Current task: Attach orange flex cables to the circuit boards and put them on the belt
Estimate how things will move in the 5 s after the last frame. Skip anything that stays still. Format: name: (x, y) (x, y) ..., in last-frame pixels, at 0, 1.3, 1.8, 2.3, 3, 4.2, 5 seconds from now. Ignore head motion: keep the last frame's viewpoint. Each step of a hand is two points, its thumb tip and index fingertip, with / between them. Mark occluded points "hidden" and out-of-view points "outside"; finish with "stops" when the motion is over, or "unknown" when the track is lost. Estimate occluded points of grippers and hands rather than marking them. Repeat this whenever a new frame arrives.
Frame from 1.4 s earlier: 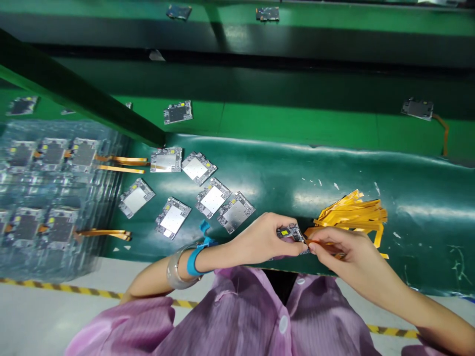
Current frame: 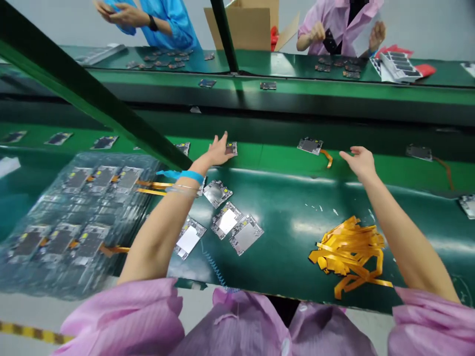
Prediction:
circuit board: (231, 149) (297, 241) (296, 237) (294, 248) (295, 250) (321, 140) (321, 140)
orange flex cable: hidden (322, 242) (330, 245) (314, 245) (313, 247) (329, 157) (329, 157)
circuit board: (246, 234) (246, 234) (246, 234) (246, 234) (246, 234) (265, 232) (302, 250)
left hand: (239, 155)/(230, 134) (302, 247)/(292, 247) (310, 238)/(300, 235) (308, 255)/(304, 254) (310, 261)/(303, 259) (267, 239)/(263, 229) (309, 251)/(295, 238)
right hand: (337, 150)/(336, 148) (311, 242)/(310, 246) (321, 248)/(321, 235) (314, 250)/(318, 258) (311, 257)/(315, 265) (319, 204)/(320, 200) (323, 250)/(319, 250)

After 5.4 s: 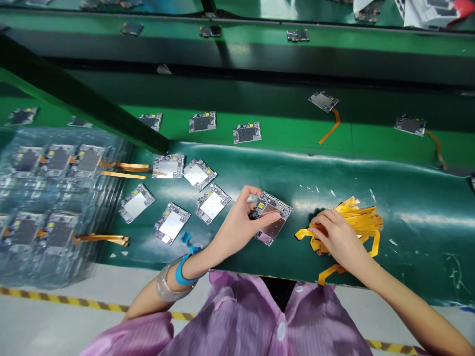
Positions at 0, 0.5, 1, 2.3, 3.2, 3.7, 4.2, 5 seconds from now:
circuit board: (270, 217) (268, 216) (273, 226) (276, 237) (279, 236) (288, 206) (338, 92) (302, 108)
orange flex cable: (306, 233) (303, 228) (308, 206) (300, 238) (297, 243) (330, 203) (383, 143) (327, 134)
circuit board: (202, 122) (202, 122) (202, 122) (202, 122) (202, 122) (202, 122) (278, 125) (264, 217)
left hand: (278, 213)/(261, 199) (279, 214)/(263, 200) (287, 223)/(277, 209) (295, 242)/(284, 234) (291, 246)/(280, 237) (312, 192)/(306, 184) (283, 122)/(280, 116) (265, 210)/(261, 208)
right hand: (311, 226)/(311, 226) (303, 227)/(302, 223) (309, 205)/(307, 207) (302, 240)/(309, 245) (294, 255)/(302, 255) (306, 205)/(303, 198) (345, 116)/(345, 118) (296, 229)/(295, 226)

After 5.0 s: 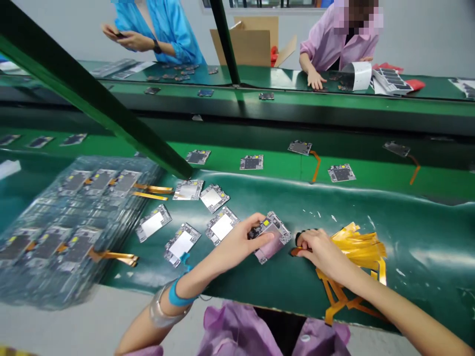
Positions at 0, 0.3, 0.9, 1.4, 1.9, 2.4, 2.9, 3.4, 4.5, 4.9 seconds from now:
circuit board: (269, 236) (272, 252) (284, 258) (281, 264) (283, 262) (284, 265) (283, 264) (287, 268) (298, 187) (290, 145)
orange flex cable: (298, 252) (305, 256) (301, 250) (296, 255) (294, 250) (295, 254) (296, 254) (300, 264) (318, 181) (314, 172)
circuit board: (197, 156) (197, 156) (197, 156) (197, 156) (197, 156) (197, 156) (197, 156) (197, 156) (242, 153) (253, 152)
left hand: (271, 230)/(266, 229) (278, 249)/(277, 238) (290, 262)/(289, 256) (302, 264)/(289, 262) (298, 265)/(288, 264) (298, 267)/(287, 266) (299, 266)/(291, 265) (301, 271)/(298, 269) unknown
right hand: (299, 254)/(298, 250) (299, 238)/(295, 242) (302, 252)/(304, 257) (312, 260)/(318, 269) (306, 260)/(312, 267) (305, 261)/(312, 267) (306, 265)/(311, 271) (306, 276)/(309, 287) (316, 189)/(317, 192) unknown

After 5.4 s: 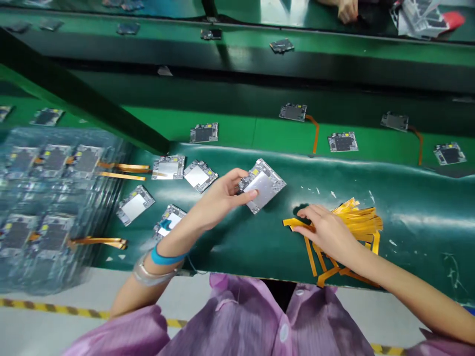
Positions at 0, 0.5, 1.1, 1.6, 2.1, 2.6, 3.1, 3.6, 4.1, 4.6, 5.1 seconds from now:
circuit board: (261, 185) (270, 234) (285, 242) (277, 251) (277, 255) (275, 251) (276, 248) (298, 144) (313, 107) stops
orange flex cable: (298, 224) (312, 203) (311, 235) (303, 244) (302, 248) (298, 248) (299, 250) (332, 145) (319, 134) stops
circuit board: (204, 133) (204, 133) (204, 133) (204, 133) (204, 133) (204, 133) (204, 133) (272, 136) (269, 142) (270, 226) (279, 238)
orange flex cable: hidden hidden hidden hidden hidden hidden hidden hidden hidden (309, 202) (311, 226)
left hand: (260, 194)/(253, 182) (283, 230)/(274, 218) (297, 245)/(284, 242) (301, 243)/(285, 245) (298, 253)/(283, 253) (293, 256)/(280, 255) (297, 250)/(285, 253) (281, 148)/(276, 127) (272, 143)/(268, 143) (281, 218)/(277, 219) (292, 237)/(277, 243)
right hand: (299, 228)/(299, 223) (308, 206)/(302, 209) (306, 230)/(306, 230) (313, 240)/(315, 246) (307, 245)/(312, 252) (302, 249)/(306, 256) (301, 251)/(303, 257) (314, 152)/(316, 152) (304, 200)/(305, 198) (308, 208)/(306, 209) (305, 222)/(308, 225)

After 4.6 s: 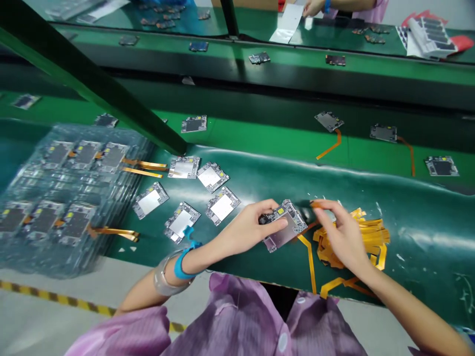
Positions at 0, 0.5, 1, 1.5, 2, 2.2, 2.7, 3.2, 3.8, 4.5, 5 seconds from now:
circuit board: (283, 224) (293, 236) (297, 235) (291, 246) (289, 251) (288, 251) (287, 252) (290, 229) (324, 130) stops
orange flex cable: (318, 207) (320, 228) (325, 230) (319, 242) (313, 253) (312, 254) (311, 255) (323, 228) (346, 151) stops
circuit board: (99, 125) (99, 125) (99, 125) (99, 125) (99, 125) (99, 125) (99, 125) (99, 125) (219, 133) (266, 221) (259, 233)
orange flex cable: (310, 257) (310, 257) (310, 257) (310, 257) (310, 257) (310, 257) (310, 257) (310, 257) (310, 257) (310, 267) (299, 272)
left hand: (289, 221)/(284, 222) (299, 240)/(284, 245) (303, 242)/(286, 243) (313, 246)/(296, 243) (309, 254)/(295, 250) (309, 256)/(296, 252) (308, 258)/(295, 254) (303, 211)/(298, 206) (225, 144)/(225, 128) (277, 218)/(268, 214) (272, 228)/(265, 224)
right hand: (315, 213)/(312, 214) (312, 227)/(314, 231) (317, 234)/(314, 234) (320, 246)/(318, 258) (315, 257)/(316, 269) (315, 257)/(316, 269) (311, 263)/(313, 275) (310, 230)/(311, 230) (338, 161)/(338, 162) (298, 239)/(298, 241) (293, 238)/(286, 237)

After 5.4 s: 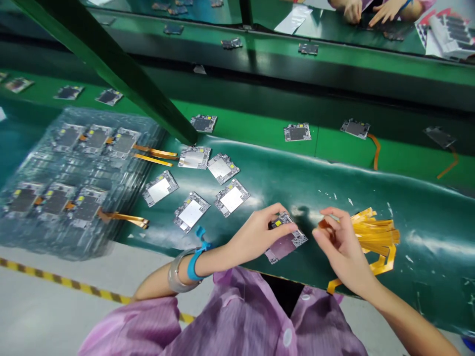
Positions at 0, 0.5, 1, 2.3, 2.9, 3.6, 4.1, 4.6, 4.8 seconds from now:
circuit board: (284, 237) (301, 243) (307, 233) (307, 241) (311, 241) (310, 243) (312, 247) (307, 240) (320, 220)
orange flex cable: (324, 226) (331, 243) (340, 232) (331, 237) (334, 237) (331, 241) (328, 250) (332, 243) (352, 225)
left hand: (296, 226)/(288, 226) (306, 247)/(308, 235) (313, 228)/(310, 226) (316, 248)/(313, 241) (318, 248)/(315, 240) (317, 250)/(314, 242) (313, 258)/(315, 253) (320, 246)/(301, 243) (329, 209)/(317, 210)
right hand: (316, 229)/(316, 219) (315, 237)/(314, 239) (330, 244)/(323, 230) (326, 244)/(328, 242) (326, 243)/(328, 242) (324, 248)/(322, 241) (318, 261)/(321, 267) (313, 253)/(311, 250) (317, 231)/(320, 221)

